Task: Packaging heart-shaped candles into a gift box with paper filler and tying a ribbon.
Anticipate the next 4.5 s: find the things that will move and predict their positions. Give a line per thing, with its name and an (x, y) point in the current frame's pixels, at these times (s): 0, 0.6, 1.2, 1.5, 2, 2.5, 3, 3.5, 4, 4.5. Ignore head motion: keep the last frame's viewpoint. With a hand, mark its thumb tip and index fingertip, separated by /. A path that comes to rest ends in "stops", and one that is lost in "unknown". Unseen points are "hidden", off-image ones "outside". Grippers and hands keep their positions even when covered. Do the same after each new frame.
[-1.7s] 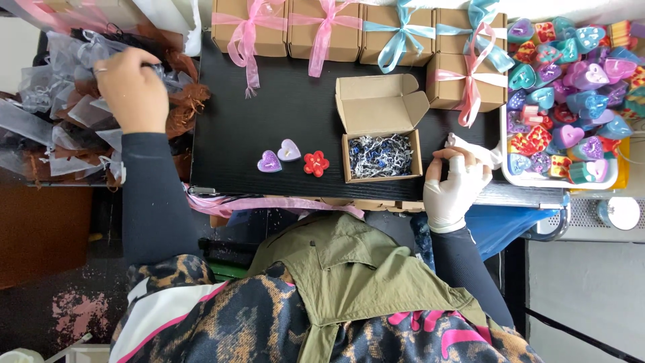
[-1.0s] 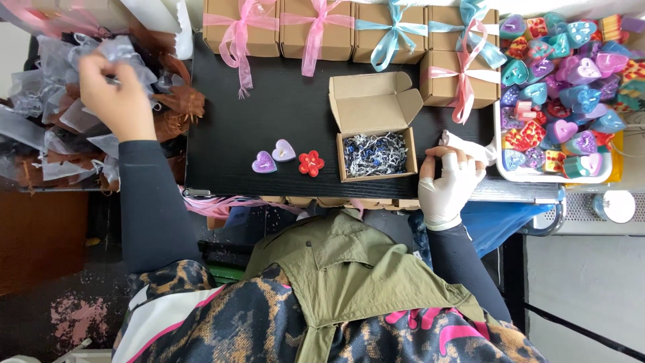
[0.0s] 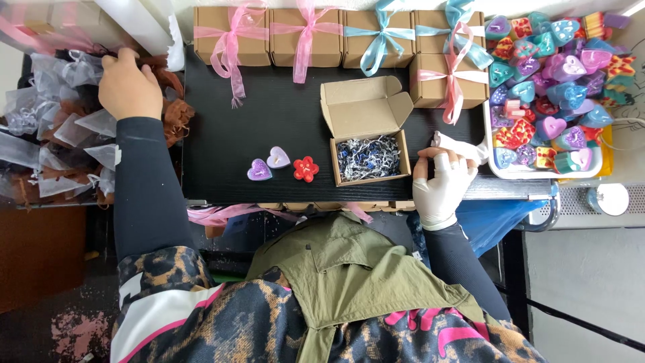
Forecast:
red flower candle: (305, 168) (305, 168) (305, 168) (305, 168) (305, 168) (305, 168) (305, 168) (334, 159) (351, 198) (353, 204)
black organza pouch: hidden (114, 64) (295, 125) (357, 177) (372, 200) (337, 222) (288, 199) (290, 199) (325, 198) (343, 203)
white organza pouch: hidden hidden (264, 188) (313, 212) (280, 209) hidden hidden hidden hidden hidden
left hand: (146, 70)/(133, 56) (101, 75)/(78, 40) (264, 149)/(263, 141) (325, 179)/(325, 172) (275, 167)/(291, 168) (328, 244)/(366, 209) (303, 208)/(294, 188) (295, 194)/(288, 184) (324, 197)/(327, 183) (364, 220)/(356, 191)
right hand: (421, 160)/(420, 157) (421, 160)/(421, 157) (426, 167)/(428, 163) (379, 195)/(394, 166) (395, 199)/(413, 196) (360, 243)/(368, 231) (307, 186)/(298, 152) (328, 176)/(334, 135) (344, 224)/(355, 179) (350, 235)/(368, 205)

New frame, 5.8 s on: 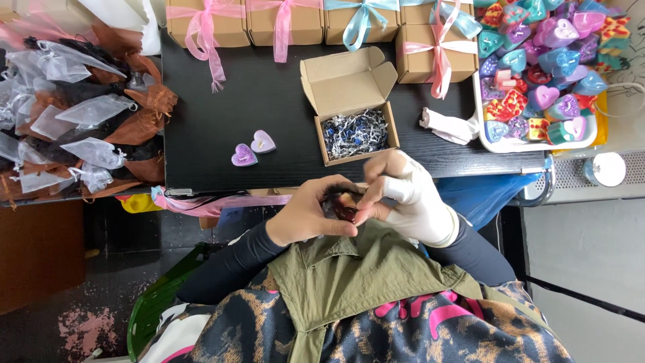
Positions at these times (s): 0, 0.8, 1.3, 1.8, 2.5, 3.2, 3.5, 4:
red flower candle: (345, 205) (343, 207) (342, 214) (371, 204) (385, 150) (377, 148) stops
black organza pouch: (341, 201) (346, 196) (343, 208) (368, 199) (392, 144) (378, 141) stops
white organza pouch: hidden hidden (318, 221) (332, 232) hidden hidden hidden hidden
open cardboard box with paper filler: (352, 112) (352, 112) (352, 112) (352, 112) (352, 112) (361, 118) stops
left hand: (353, 238)/(360, 194) (336, 183)/(337, 191) (318, 165)/(331, 173) (354, 226)/(370, 180) (347, 185)/(338, 162) (333, 168)/(334, 163) (301, 165)/(289, 140) (265, 163)/(239, 144)
right hand: (355, 226)/(368, 207) (360, 211)/(370, 172) (380, 225)/(391, 222) (418, 189)/(419, 172) (378, 155)/(386, 126) (367, 138)/(376, 122) (373, 135)/(385, 119) (379, 165)/(381, 156)

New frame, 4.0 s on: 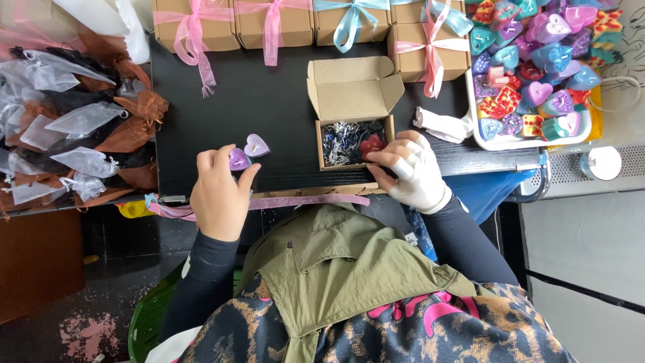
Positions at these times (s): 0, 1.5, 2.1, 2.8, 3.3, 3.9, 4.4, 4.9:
purple and teal heart candle: (238, 159) (338, 220) (367, 197) (374, 226) (386, 197) (358, 202) (369, 199) (364, 205)
white organza pouch: hidden (317, 189) (344, 170) (333, 211) (339, 196) (334, 200) (345, 220) (346, 221)
white organza pouch: hidden hidden hidden (289, 247) hidden hidden (299, 248) (308, 245)
left hand: (257, 167)/(230, 149) (305, 168)/(311, 145) (336, 190)/(327, 162) (337, 244)/(366, 187) (343, 212)/(343, 183) (334, 202)/(339, 179) (352, 238)/(365, 209) (352, 215)/(369, 205)
right hand: (371, 165)/(372, 156) (340, 247)/(322, 209) (359, 220)/(355, 180) (371, 246)/(357, 219) (370, 230)/(375, 184) (359, 213)/(349, 183) (363, 221)/(361, 183) (363, 227)/(353, 187)

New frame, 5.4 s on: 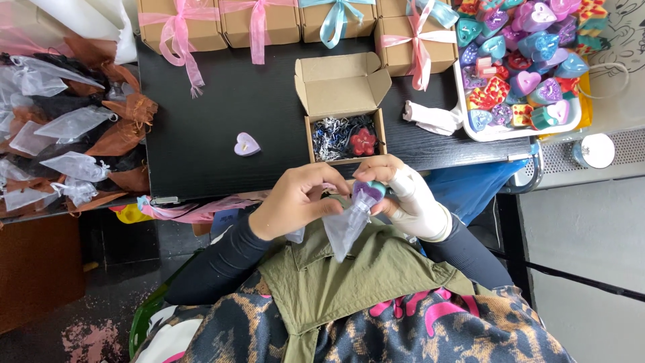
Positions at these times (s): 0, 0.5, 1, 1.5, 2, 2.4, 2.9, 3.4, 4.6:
purple and teal heart candle: (368, 193) (363, 197) (366, 193) (351, 193) (331, 214) (322, 214) (325, 202) (347, 173) (320, 139)
white organza pouch: (346, 226) (333, 221) (343, 223) (344, 214) (344, 207) (334, 206) (330, 201) (354, 166) (318, 139)
white organza pouch: (295, 235) (296, 238) (297, 240) (308, 242) (309, 236) (309, 238) (310, 225) (311, 211) hidden
left hand: (341, 204)/(345, 191) (341, 191)/(332, 183) (329, 195)/(341, 225) (333, 199)/(359, 196) (335, 186)/(335, 203) (321, 169)/(340, 173) (304, 154)/(321, 159) (303, 164)/(305, 150) (312, 175)/(307, 157)
right hand: (368, 214)/(362, 176) (373, 212)/(351, 186) (374, 214)/(356, 180) (362, 227)/(362, 188) (359, 213)/(364, 205) (355, 220)/(366, 202) (347, 216)/(352, 174) (354, 176)/(354, 162) (329, 134)/(314, 94)

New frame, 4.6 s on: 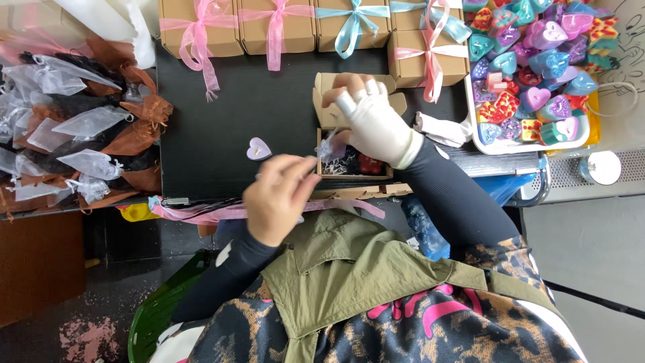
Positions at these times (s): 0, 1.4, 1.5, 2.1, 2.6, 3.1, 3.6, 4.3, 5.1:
pale lavender heart candle: (258, 149) (358, 224) (351, 222) (360, 218) (369, 236) (356, 230) (371, 238) (376, 249) (365, 207)
white organza pouch: hidden (316, 179) (321, 180) (341, 181) (337, 230) (320, 220) (338, 220) (341, 220) (348, 203)
left hand: (321, 181)/(317, 164) (312, 187)/(309, 137) (309, 186)/(307, 137) (321, 177)/(316, 171) (337, 196)/(335, 193) (330, 192)/(330, 194) (335, 248)/(353, 175) (344, 250)/(369, 202) (340, 202)/(339, 188)
right hand: (339, 142)/(325, 103) (359, 243)/(343, 208) (350, 244)/(335, 211) (358, 236)/(348, 204) (376, 256)/(355, 226) (364, 258)/(341, 224) (373, 258)/(354, 231) (382, 271)/(354, 248) (363, 236)/(377, 191)

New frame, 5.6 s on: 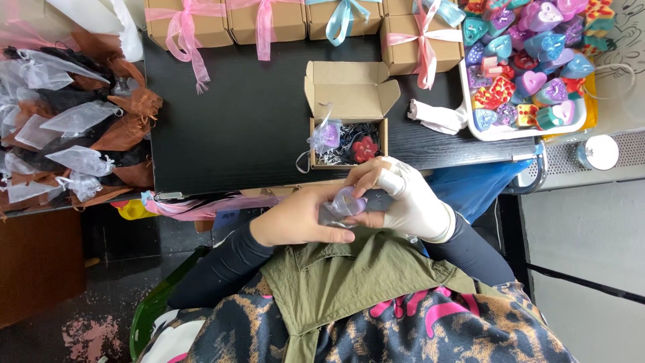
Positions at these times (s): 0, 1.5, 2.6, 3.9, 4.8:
pale lavender heart candle: (348, 201) (313, 194) (337, 157) stops
white organza pouch: (342, 207) (319, 196) (342, 152) (336, 153) (336, 153)
left hand: (351, 236)/(359, 198) (305, 159)/(318, 140) (318, 154)/(322, 143) (311, 168)/(302, 162) (330, 181)/(312, 171)
right hand: (352, 224)/(360, 194) (369, 203)/(376, 195) (349, 150)/(346, 132) (365, 152)/(366, 148) (361, 179)/(369, 164)

